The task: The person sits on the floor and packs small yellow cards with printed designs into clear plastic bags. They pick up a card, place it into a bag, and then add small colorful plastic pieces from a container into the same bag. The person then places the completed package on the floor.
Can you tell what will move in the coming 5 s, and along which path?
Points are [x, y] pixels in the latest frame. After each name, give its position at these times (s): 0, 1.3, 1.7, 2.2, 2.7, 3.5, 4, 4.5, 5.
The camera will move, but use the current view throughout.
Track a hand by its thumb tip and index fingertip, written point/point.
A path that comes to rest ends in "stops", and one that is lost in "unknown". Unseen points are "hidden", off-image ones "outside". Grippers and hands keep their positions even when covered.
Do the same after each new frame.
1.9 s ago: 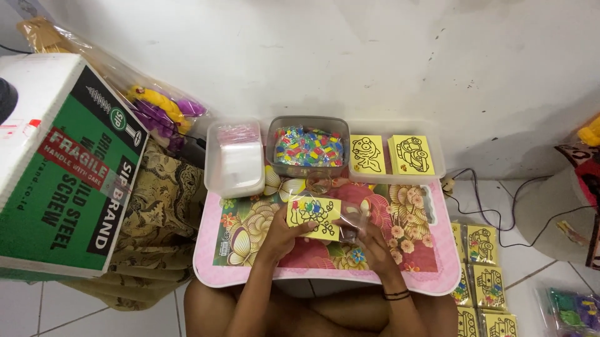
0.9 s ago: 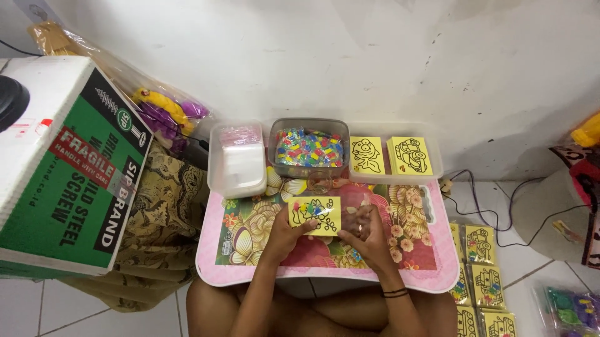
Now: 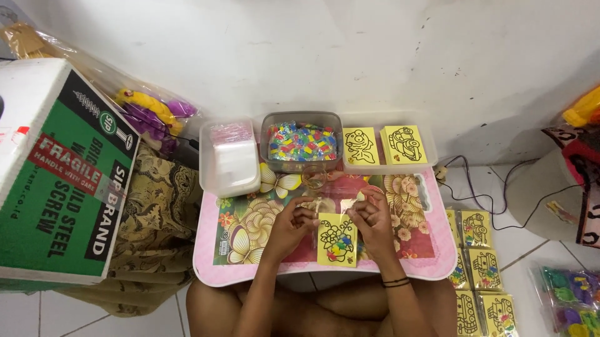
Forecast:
left hand: [317, 223]/[312, 200] [313, 221]/[316, 208] [316, 223]/[319, 212] [315, 224]/[318, 216] [309, 221]/[309, 203] [312, 221]/[310, 209] [312, 218]/[312, 208] [310, 215]/[311, 214] [310, 215]/[309, 215]
right hand: [349, 212]/[364, 191] [348, 221]/[345, 201] [344, 223]/[342, 198] [347, 228]/[347, 200] [340, 223]/[338, 202] [344, 219]/[343, 209] [344, 219]/[343, 214] stops

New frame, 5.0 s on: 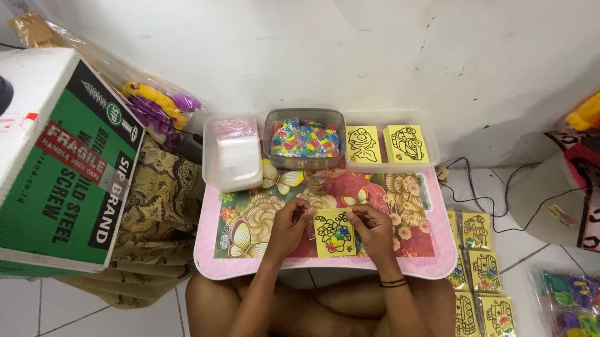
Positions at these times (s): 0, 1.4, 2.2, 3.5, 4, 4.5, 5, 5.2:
bagged yellow flower card with colorful pieces: [335, 233] [335, 233] [332, 224] [398, 221] [464, 214] [459, 221] [459, 214] [468, 226]
left hand: [313, 211]/[313, 211] [311, 208]/[317, 211] [311, 207]/[315, 208] [317, 205]/[316, 202] [309, 213]/[307, 212] [294, 220]/[292, 220] [300, 217]/[298, 216] [303, 217]/[300, 215]
right hand: [348, 217]/[346, 212] [351, 212]/[351, 200] [344, 215]/[344, 201] [445, 219]/[447, 210] [506, 213]/[508, 201] [490, 215]/[493, 202] [489, 208]/[493, 193] [463, 206]/[462, 197]

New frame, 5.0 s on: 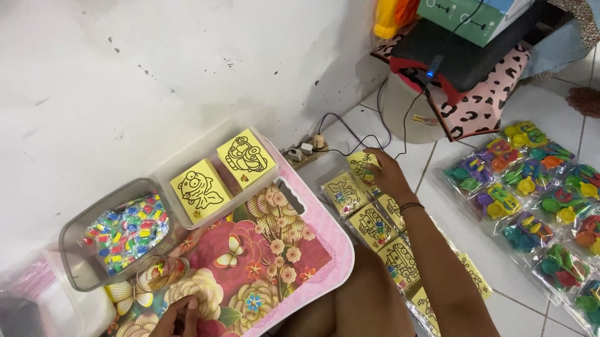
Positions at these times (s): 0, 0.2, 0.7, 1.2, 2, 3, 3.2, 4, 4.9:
bagged yellow flower card with colorful pieces: [364, 168] [378, 176] stops
left hand: [194, 307]/[194, 303] [196, 306]/[195, 302] [193, 310]/[192, 304] [195, 312]/[196, 306] [194, 312]/[194, 307] [186, 325]/[190, 314] [176, 335]/[179, 324] [26, 334]/[28, 327] [94, 300]/[92, 276]
right hand: [369, 168]/[364, 151] [344, 183]/[342, 170] [343, 190]/[337, 177] [343, 193]/[331, 184] [351, 200]/[332, 186] [241, 284]/[239, 280] [197, 307]/[212, 305] [186, 295]/[219, 297] [184, 299]/[212, 299]

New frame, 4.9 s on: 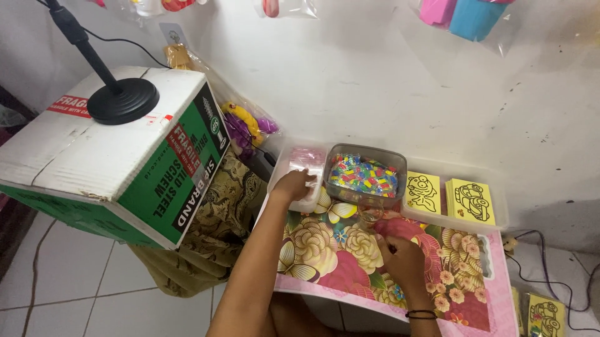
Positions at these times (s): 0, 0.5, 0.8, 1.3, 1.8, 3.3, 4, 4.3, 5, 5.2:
empty clear plastic bag: hidden [303, 166] [306, 160] [388, 218] [394, 261] [384, 239] [392, 245] [389, 243] stops
left hand: [307, 191]/[314, 178] [303, 179]/[310, 173] [310, 167]/[313, 161] [351, 212]/[369, 208] [372, 236]/[378, 239] [360, 239]/[360, 241] [368, 249]/[365, 244] [370, 251]/[371, 250] [363, 244]/[366, 249] [362, 242]/[367, 248]
right hand: [379, 238]/[388, 256] [380, 238]/[388, 254] [381, 240]/[389, 256] [396, 244]/[389, 250] [448, 243]/[399, 236] [418, 241]/[418, 240] [398, 249]/[394, 249] [399, 245]/[391, 255] [417, 242]/[393, 228] [413, 242]/[391, 233]

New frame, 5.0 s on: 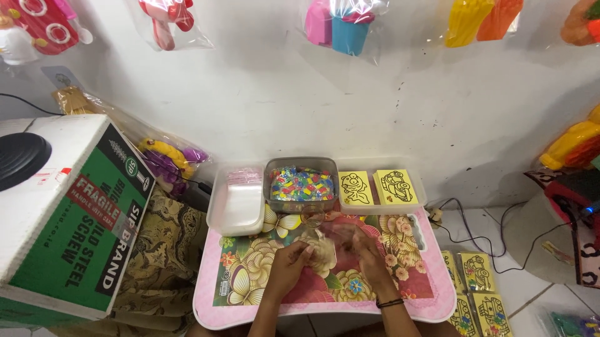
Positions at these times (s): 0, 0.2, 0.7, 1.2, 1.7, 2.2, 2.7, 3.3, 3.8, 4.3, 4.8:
empty clear plastic bag: [332, 243] [332, 242] [331, 242] [331, 239] [331, 238] [330, 239] [327, 238] [324, 234] [323, 232] stops
yellow card with car drawing: [397, 186] [397, 186] [397, 186] [397, 186] [397, 186] [397, 186] [397, 186] [397, 186] [393, 179] [390, 179] [373, 198]
left hand: [311, 250]/[314, 255] [309, 248]/[315, 253] [310, 249]/[315, 256] [309, 246]/[314, 253] [312, 250]/[314, 243] [313, 251]/[314, 250] [308, 245]/[308, 244] [310, 244]/[312, 242] [311, 244]/[312, 242] [306, 241]/[309, 240] [299, 236]/[302, 234]
right hand: [354, 236]/[333, 228] [352, 236]/[332, 233] [351, 237]/[337, 229] [359, 235]/[351, 223] [342, 246]/[335, 243] [344, 244]/[337, 244] [349, 238]/[340, 240] [391, 189]/[388, 190] [388, 189]/[401, 190] [400, 183]/[406, 181] [387, 192]/[383, 188]

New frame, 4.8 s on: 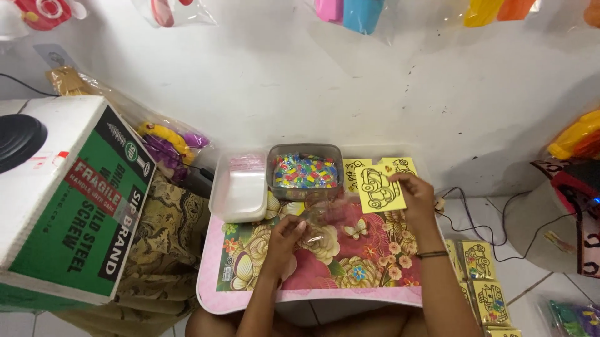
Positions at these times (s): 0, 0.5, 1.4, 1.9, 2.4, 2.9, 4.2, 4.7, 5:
yellow card with car drawing: [380, 188] [373, 214] [372, 217] [372, 217] [368, 213] [372, 199] [362, 206] [356, 213] [337, 221]
right hand: [394, 182]/[390, 177] [381, 213]/[390, 192] [382, 215]/[390, 205] [395, 222]/[389, 207] [382, 215]/[385, 207] [382, 214]/[387, 201] [375, 218]/[377, 203] [370, 220]/[373, 209] [357, 228]/[361, 224]

